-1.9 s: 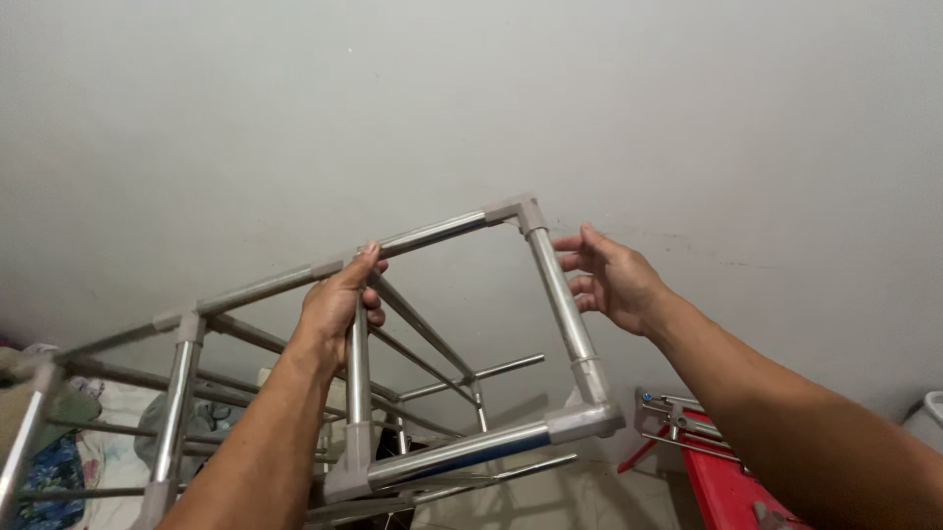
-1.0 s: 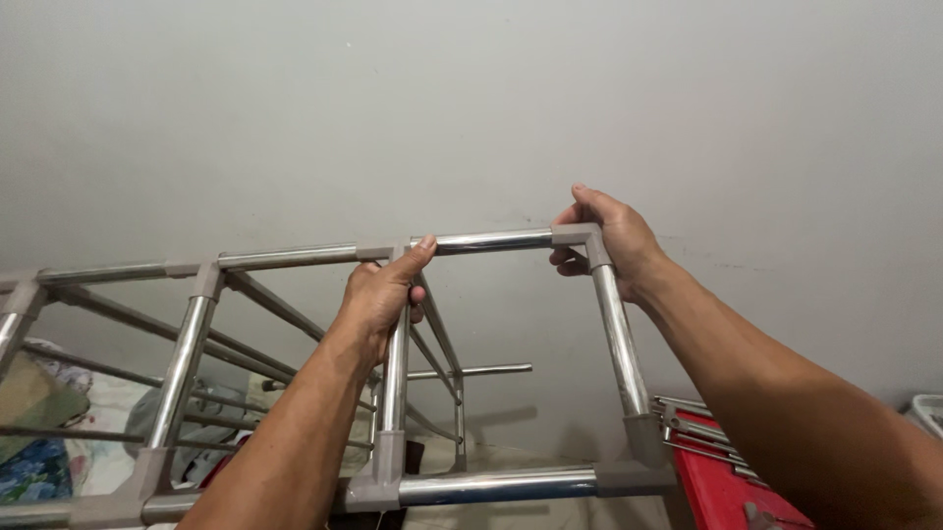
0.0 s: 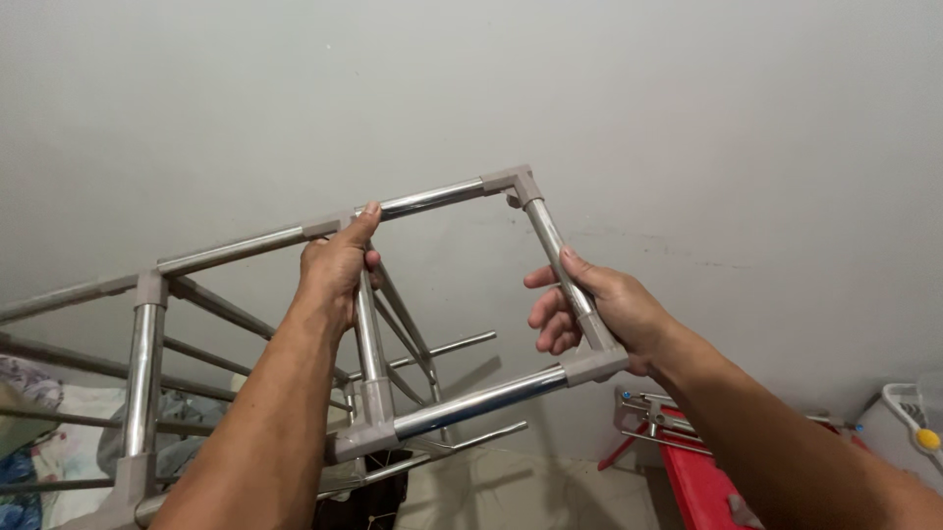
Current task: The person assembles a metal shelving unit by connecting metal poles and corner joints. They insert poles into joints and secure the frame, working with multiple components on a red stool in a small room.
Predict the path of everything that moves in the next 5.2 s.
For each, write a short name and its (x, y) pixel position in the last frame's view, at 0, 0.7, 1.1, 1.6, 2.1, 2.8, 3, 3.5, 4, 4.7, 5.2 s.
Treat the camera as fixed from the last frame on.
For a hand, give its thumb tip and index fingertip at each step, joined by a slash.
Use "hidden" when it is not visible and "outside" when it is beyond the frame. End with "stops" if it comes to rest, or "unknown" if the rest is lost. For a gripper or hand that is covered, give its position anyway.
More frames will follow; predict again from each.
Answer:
metal shelving rack frame: (273, 375) (273, 338) (252, 339) (248, 355) (260, 362) (251, 364) (251, 371) (262, 374) (246, 336) (253, 335) (331, 407)
left hand: (377, 205)/(375, 228) (389, 165)/(384, 186) (379, 175)/(374, 198) (383, 184)/(377, 212) (424, 205)/(408, 236) (383, 186)/(377, 208) (372, 192)/(367, 217) (373, 214)/(373, 256) (327, 174)/(344, 193) (343, 190)/(345, 207) (227, 211)/(249, 250)
right hand: (572, 248)/(533, 283) (583, 237)/(562, 277) (574, 254)/(547, 292) (583, 176)/(538, 203) (566, 161)/(540, 194) (564, 226)/(527, 251) (529, 279)/(537, 295) (517, 282)/(531, 298) (543, 238)/(537, 269) (552, 254)/(522, 288) (485, 364)/(501, 351)

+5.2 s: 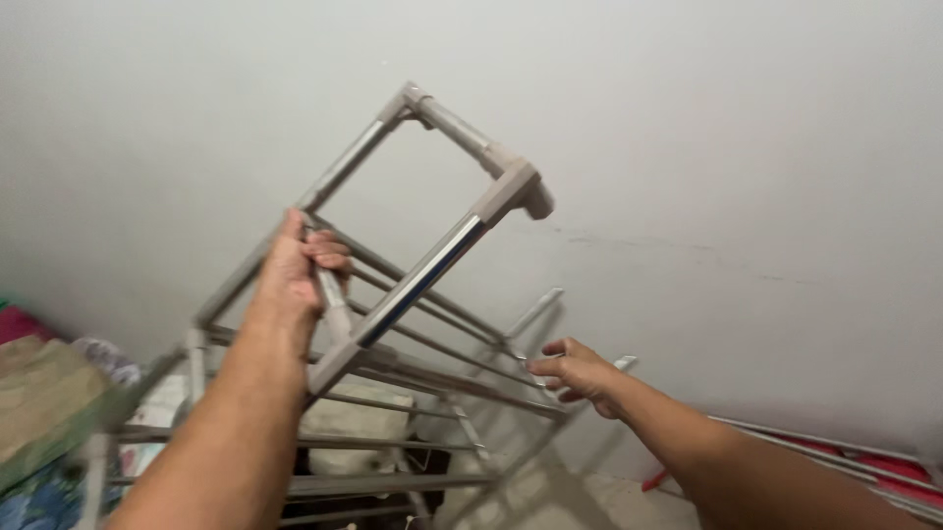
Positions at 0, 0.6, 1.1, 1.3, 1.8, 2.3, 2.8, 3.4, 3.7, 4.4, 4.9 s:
metal shelving rack frame: (376, 397) (413, 416) (438, 429) (446, 426) (440, 456) (431, 461) (430, 455) (432, 428) (481, 436) (510, 466) (527, 446)
left hand: (288, 204)/(306, 242) (313, 222)/(327, 255) (287, 266)/(300, 304) (223, 234)/(283, 263) (166, 205)/(266, 268) (150, 228)/(219, 277) (175, 222)/(232, 280) (309, 229)/(330, 289) (341, 257)/(360, 310) (332, 333)/(358, 352) (365, 351)/(368, 365)
right hand: (529, 366)/(546, 354) (495, 380)/(522, 394) (476, 366)/(507, 374) (476, 367)/(507, 374) (470, 362)/(501, 369) (459, 366)/(498, 377) (469, 371)/(499, 377) (764, 312)/(848, 295) (764, 349)/(783, 366) (741, 384)/(738, 401) (730, 410)/(722, 429)

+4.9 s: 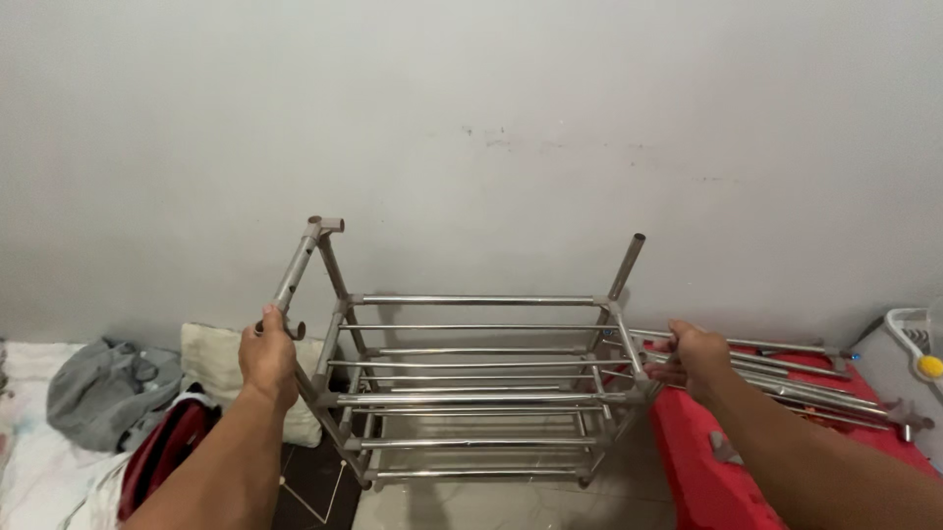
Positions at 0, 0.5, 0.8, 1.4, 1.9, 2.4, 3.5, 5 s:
metal shelving rack frame: (479, 390) (475, 398) (470, 403) (544, 387) stops
left hand: (267, 309)/(275, 325) (290, 317)/(297, 330) (301, 315)/(307, 325) (411, 357)/(375, 353) (499, 348)/(477, 314) (654, 365)/(625, 318) (853, 361)/(818, 319) (854, 368)/(836, 370)
right hand: (674, 321)/(667, 341) (656, 340)/(648, 359) (654, 358)/(645, 377) (639, 358)/(663, 362) (664, 365)/(682, 331) (840, 409)/(859, 366) outside outside

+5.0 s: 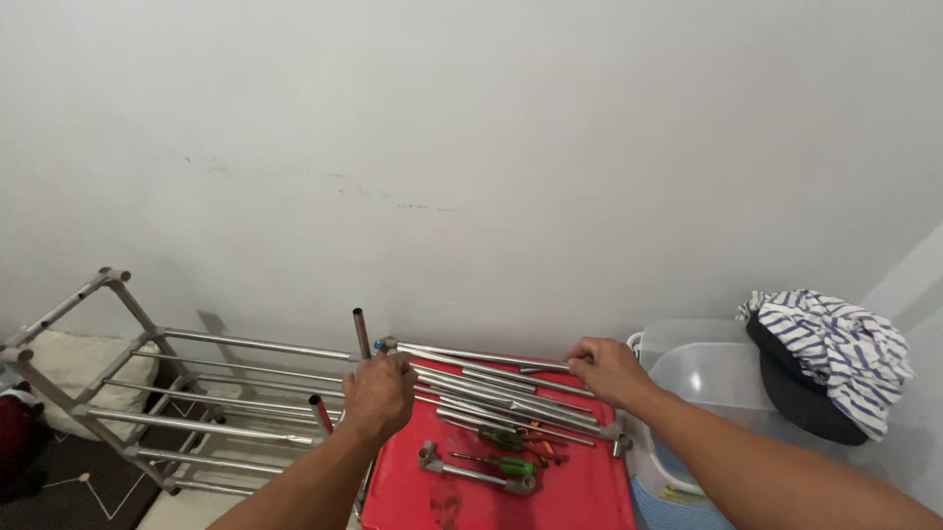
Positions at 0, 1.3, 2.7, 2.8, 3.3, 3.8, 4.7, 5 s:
short metal crossbar with two grey corner joints: (474, 474) (474, 474) (480, 441) (480, 443) (478, 445) (480, 452) (501, 362) (543, 352)
left hand: (409, 375)/(406, 378) (433, 384)/(419, 392) (435, 426)/(423, 403) (436, 434)/(425, 408) (435, 442)/(426, 420) (442, 437)/(428, 418) (442, 385)/(439, 377) (498, 412)/(494, 390)
right hand: (573, 363)/(571, 362) (552, 393)/(549, 381) (522, 450)/(528, 434) (521, 450)/(526, 434) (521, 455)/(525, 441) (528, 456)/(529, 447) (569, 355)/(581, 332) (598, 314)/(595, 311)

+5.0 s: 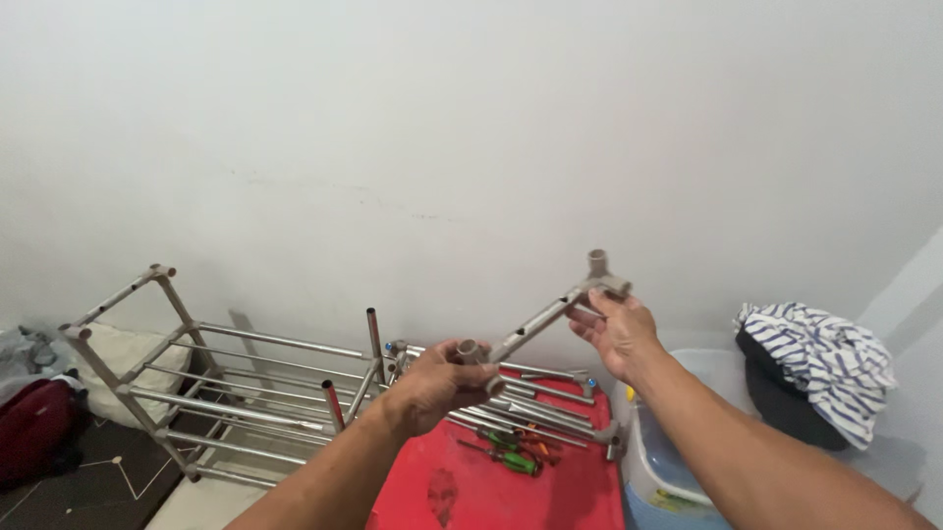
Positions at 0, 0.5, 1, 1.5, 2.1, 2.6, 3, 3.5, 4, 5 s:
short metal crossbar with two grey corner joints: (538, 321) (600, 314) (574, 326) (508, 338) (506, 347) (520, 343) (510, 342) (469, 347) (442, 350) (469, 399)
left hand: (491, 369)/(489, 354) (533, 323)/(573, 347) (564, 348)/(582, 370) (501, 325)/(526, 344) (496, 342)/(525, 354) (500, 380)/(554, 398) (436, 356)/(463, 383) (343, 309)/(375, 337) (418, 321)/(433, 340) (462, 399)/(476, 412)
right hand: (592, 289)/(590, 289) (617, 262)/(599, 259) (573, 256)/(553, 256) (498, 307)/(486, 334) (493, 317)/(480, 346) (520, 300)/(498, 305) (563, 265)/(545, 279) (566, 284)/(521, 326) (523, 346)/(486, 343) (470, 368)/(465, 384)

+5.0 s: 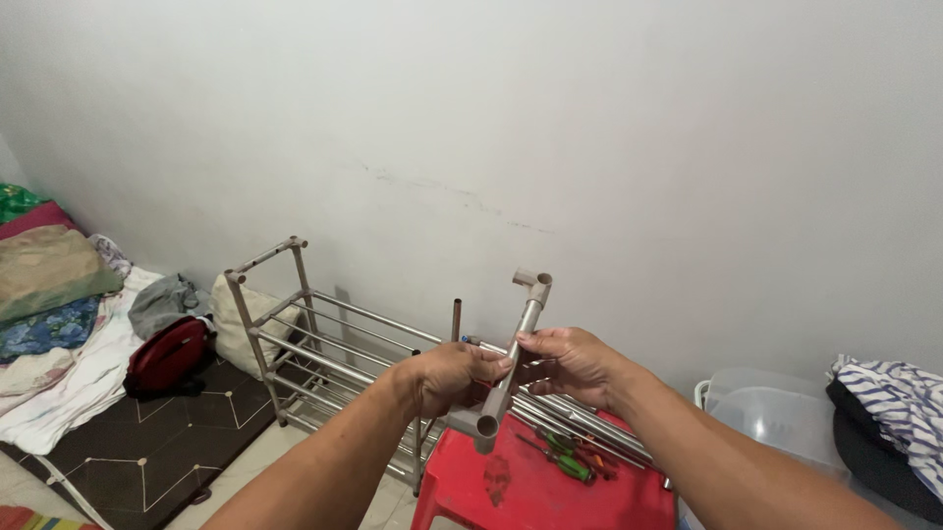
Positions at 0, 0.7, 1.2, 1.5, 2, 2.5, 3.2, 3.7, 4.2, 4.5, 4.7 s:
short metal crossbar with two grey corner joints: (516, 353) (510, 329) (450, 306) (435, 294) (422, 281) (423, 281) (434, 302) stops
left hand: (511, 357)/(521, 374) (482, 385)/(481, 384) (416, 350)/(419, 364) (406, 339)/(404, 351) (388, 313)/(399, 329) (392, 311)/(397, 324) (406, 324)/(414, 338) stops
right hand: (522, 334)/(515, 349) (516, 316)/(508, 325) (460, 292)/(456, 300) (423, 311)/(426, 317) (408, 300)/(411, 304) (412, 297)/(415, 301) (423, 315)/(427, 322) stops

